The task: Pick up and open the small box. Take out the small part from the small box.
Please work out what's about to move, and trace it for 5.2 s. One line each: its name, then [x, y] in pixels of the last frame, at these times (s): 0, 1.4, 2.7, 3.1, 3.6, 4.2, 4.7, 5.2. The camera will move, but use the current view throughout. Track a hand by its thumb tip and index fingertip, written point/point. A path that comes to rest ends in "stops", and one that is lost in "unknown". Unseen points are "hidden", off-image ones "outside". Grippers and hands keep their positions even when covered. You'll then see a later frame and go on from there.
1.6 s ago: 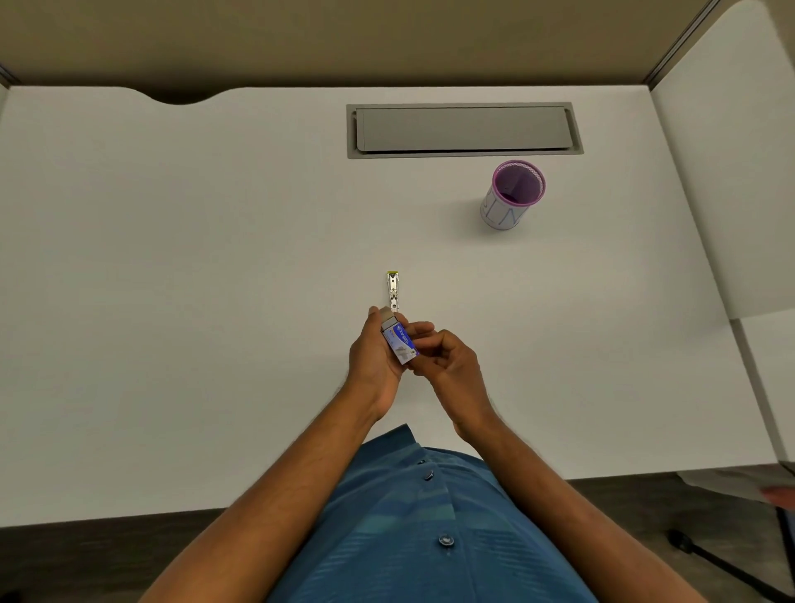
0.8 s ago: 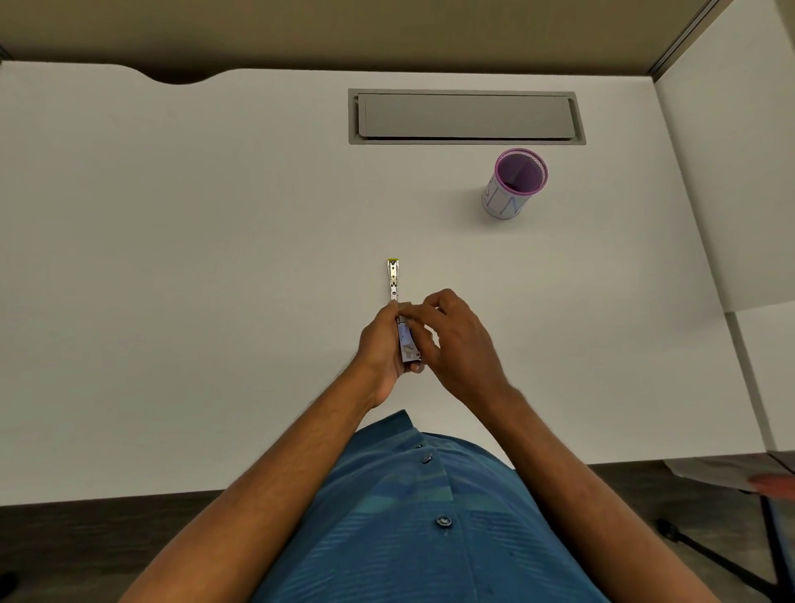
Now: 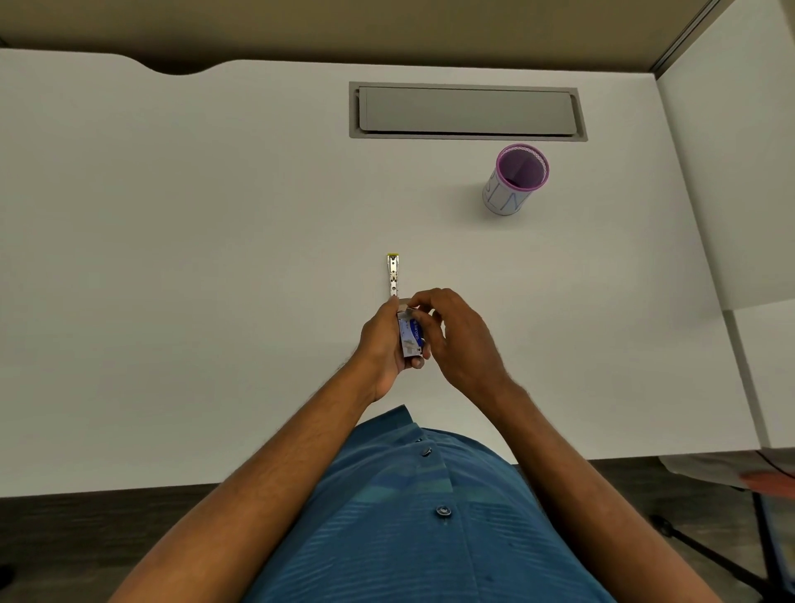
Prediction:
strip of staples: hidden hidden [449, 308] [419, 311] hidden hidden hidden hidden
left hand: [395, 300]/[425, 316] [387, 303]/[412, 323] [389, 305]/[415, 325] [394, 303]/[423, 321] [397, 303]/[424, 318] [395, 302]/[423, 317] [401, 306]/[432, 324] [405, 313]/[431, 329]
right hand: [420, 313]/[416, 305] [449, 333]/[447, 318] [452, 315]/[450, 298] [419, 313]/[415, 303] [413, 317]/[405, 304] [410, 318]/[409, 303] [432, 297]/[417, 296] [426, 309]/[417, 303]

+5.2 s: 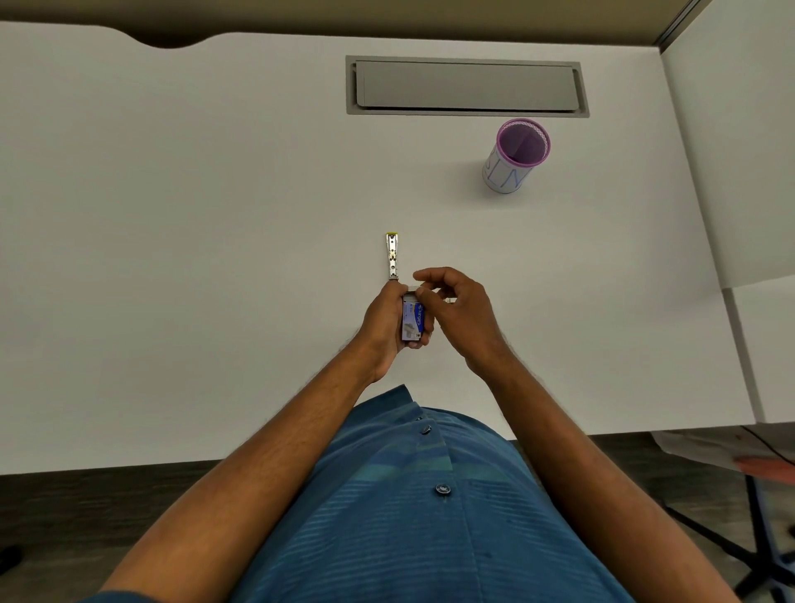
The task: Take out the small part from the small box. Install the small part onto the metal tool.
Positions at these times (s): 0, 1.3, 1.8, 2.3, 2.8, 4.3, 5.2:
small blue staple box: [412, 317] [405, 292] [409, 239] [420, 169] [422, 161] stops
strip of staples: [447, 306] [447, 306] [447, 306] [447, 306] [447, 306] [432, 283] [395, 247]
left hand: [405, 289]/[431, 305] [394, 283]/[408, 265] [382, 230]/[389, 220] [367, 206]/[360, 184] [367, 208]/[361, 184] [404, 296]/[383, 258] [407, 287]/[383, 247]
right hand: [425, 285]/[416, 278] [395, 302]/[400, 274] [405, 247]/[410, 218] [421, 177]/[422, 157] [422, 176]/[435, 149] [433, 288]/[427, 272] [395, 246]/[396, 237]

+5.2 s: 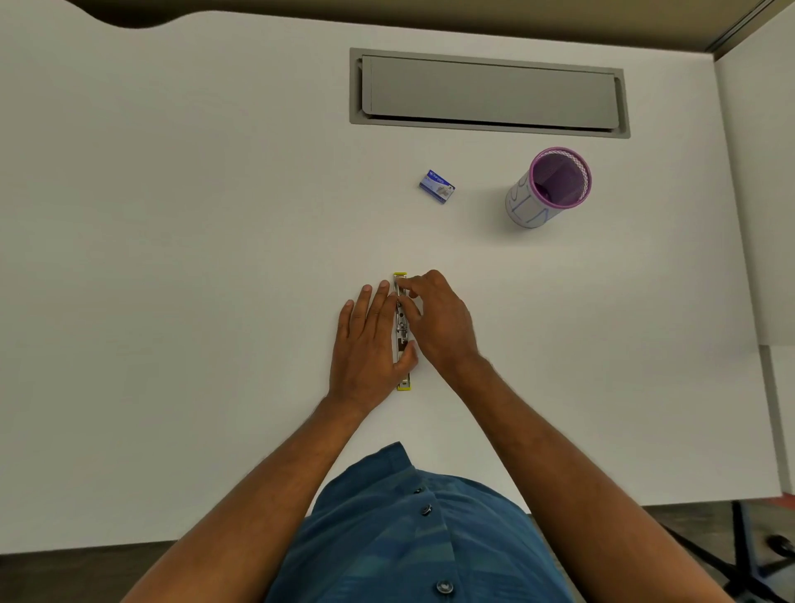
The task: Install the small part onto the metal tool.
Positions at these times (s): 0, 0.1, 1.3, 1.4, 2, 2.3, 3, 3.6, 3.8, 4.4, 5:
metal stapler with yellow tips: [402, 331] [402, 331] [411, 337] [410, 338] [421, 351] [423, 360] [426, 367] stops
strip of staples: [402, 291] [403, 293] [412, 328] [412, 329] hidden hidden [484, 307] [459, 308] [456, 306] [437, 306] [430, 310]
left hand: [414, 340]/[388, 291] [417, 340]/[388, 291] [414, 340]/[397, 295] [411, 333]/[398, 293] [413, 313]/[439, 322] [423, 316]/[447, 324] [420, 319]/[453, 329] stops
right hand: [403, 295]/[404, 281] [403, 298]/[404, 286] [422, 332]/[414, 328] [422, 332]/[414, 327] [420, 347]/[418, 331] [471, 335]/[452, 324] [479, 311]/[478, 296] [456, 309]/[450, 293] [456, 306]/[449, 287] [438, 315]/[436, 288] [429, 319]/[430, 297]

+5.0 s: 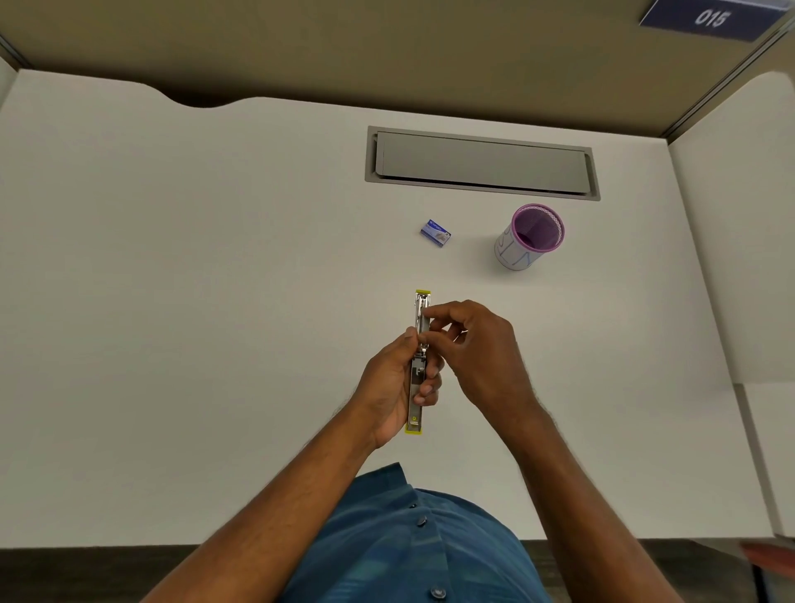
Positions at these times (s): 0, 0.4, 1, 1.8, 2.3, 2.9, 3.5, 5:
metal stapler with yellow tips: [419, 363] [417, 363] [418, 361] [411, 362] [409, 360] [412, 364] [412, 365] [483, 324]
right hand: [424, 331]/[425, 313] [423, 331]/[421, 311] [423, 332]/[424, 313] [428, 338]/[422, 325] [430, 340]/[424, 312] [424, 338]/[424, 322] [430, 332]/[425, 319] [452, 282]/[459, 320]

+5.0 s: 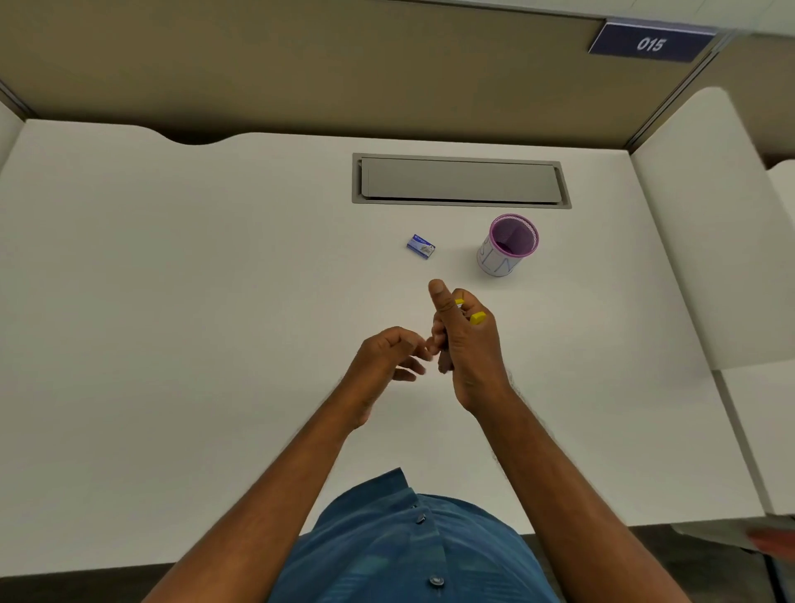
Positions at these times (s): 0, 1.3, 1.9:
metal stapler with yellow tips: [465, 320] [424, 342] [418, 325]
left hand: [412, 336]/[422, 347] [367, 362]/[362, 342] [365, 362]/[362, 342]
right hand: [434, 282]/[444, 319] [443, 283]/[397, 317] [404, 332]/[417, 310]

